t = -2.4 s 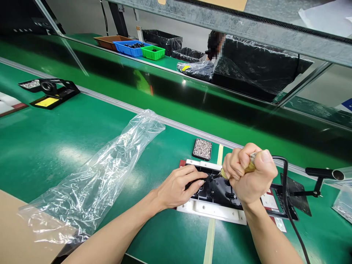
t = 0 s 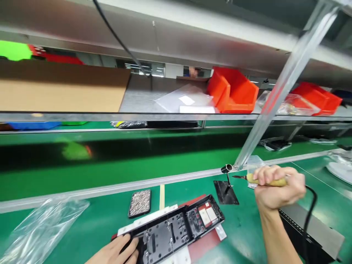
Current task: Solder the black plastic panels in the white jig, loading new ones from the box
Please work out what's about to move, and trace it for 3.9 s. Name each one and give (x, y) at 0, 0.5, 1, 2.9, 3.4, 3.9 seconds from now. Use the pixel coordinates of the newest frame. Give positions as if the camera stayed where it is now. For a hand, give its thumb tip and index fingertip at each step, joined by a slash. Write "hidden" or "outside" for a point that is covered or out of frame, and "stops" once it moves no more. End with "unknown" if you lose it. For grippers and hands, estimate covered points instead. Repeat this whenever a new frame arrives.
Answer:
yellow-handled soldering iron: (265, 180) (246, 162) (243, 169) (237, 168) stops
long black plastic panel: (173, 232) hidden hidden (112, 240) (122, 213) (151, 166)
clear plastic bag: (41, 229) (41, 229) (41, 229) outside (139, 184) (177, 154)
right hand: (294, 173)/(280, 180) (253, 151)/(245, 159) (248, 166)/(242, 163) outside unknown

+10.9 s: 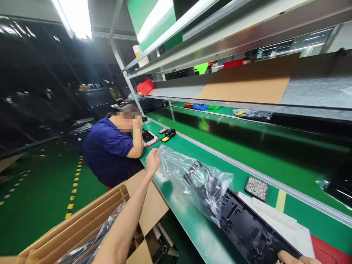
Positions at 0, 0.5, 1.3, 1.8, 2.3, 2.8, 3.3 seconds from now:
long black plastic panel: hidden hidden (318, 241) (327, 250) (314, 253) outside (313, 260)
clear plastic bag: (193, 182) (198, 180) (180, 174) stops
left hand: (163, 151)/(161, 152) (196, 169)/(198, 161) outside outside (267, 262)/outside (254, 245)/(261, 249) (253, 213)/(257, 219)

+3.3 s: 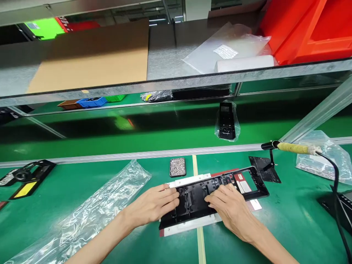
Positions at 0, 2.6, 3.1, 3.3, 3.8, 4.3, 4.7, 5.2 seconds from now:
yellow-handled soldering iron: (294, 148) hidden hidden hidden (254, 170) (239, 181) (234, 185) (227, 188)
left hand: (173, 202)/(179, 202) (179, 169)/(180, 171) (177, 165)/(178, 168) (176, 173)/(176, 173) (207, 201)/(210, 202) (208, 199)/(211, 198) (203, 206)/(209, 198) (181, 204)/(189, 198)

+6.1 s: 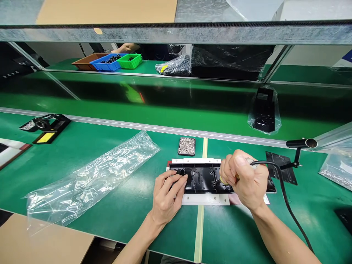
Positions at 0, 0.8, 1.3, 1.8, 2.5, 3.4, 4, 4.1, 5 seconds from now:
left hand: (181, 181)/(188, 177) (178, 156)/(182, 150) (188, 146)/(189, 149) (189, 145)/(189, 149) (213, 170)/(214, 172) (209, 172)/(214, 172) (206, 166)/(209, 164) (190, 147)/(193, 147) (190, 148)/(191, 152)

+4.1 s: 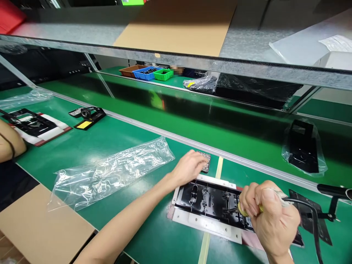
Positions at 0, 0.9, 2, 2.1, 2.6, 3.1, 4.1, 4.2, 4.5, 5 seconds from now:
left hand: (206, 164)/(209, 165) (205, 165)/(204, 169) (209, 191)/(210, 193) (208, 190)/(209, 193) (207, 193)/(210, 191) (209, 197)/(211, 190) (196, 161)/(197, 165) (195, 164)/(197, 166) (206, 195)/(206, 197) (202, 202)/(206, 205)

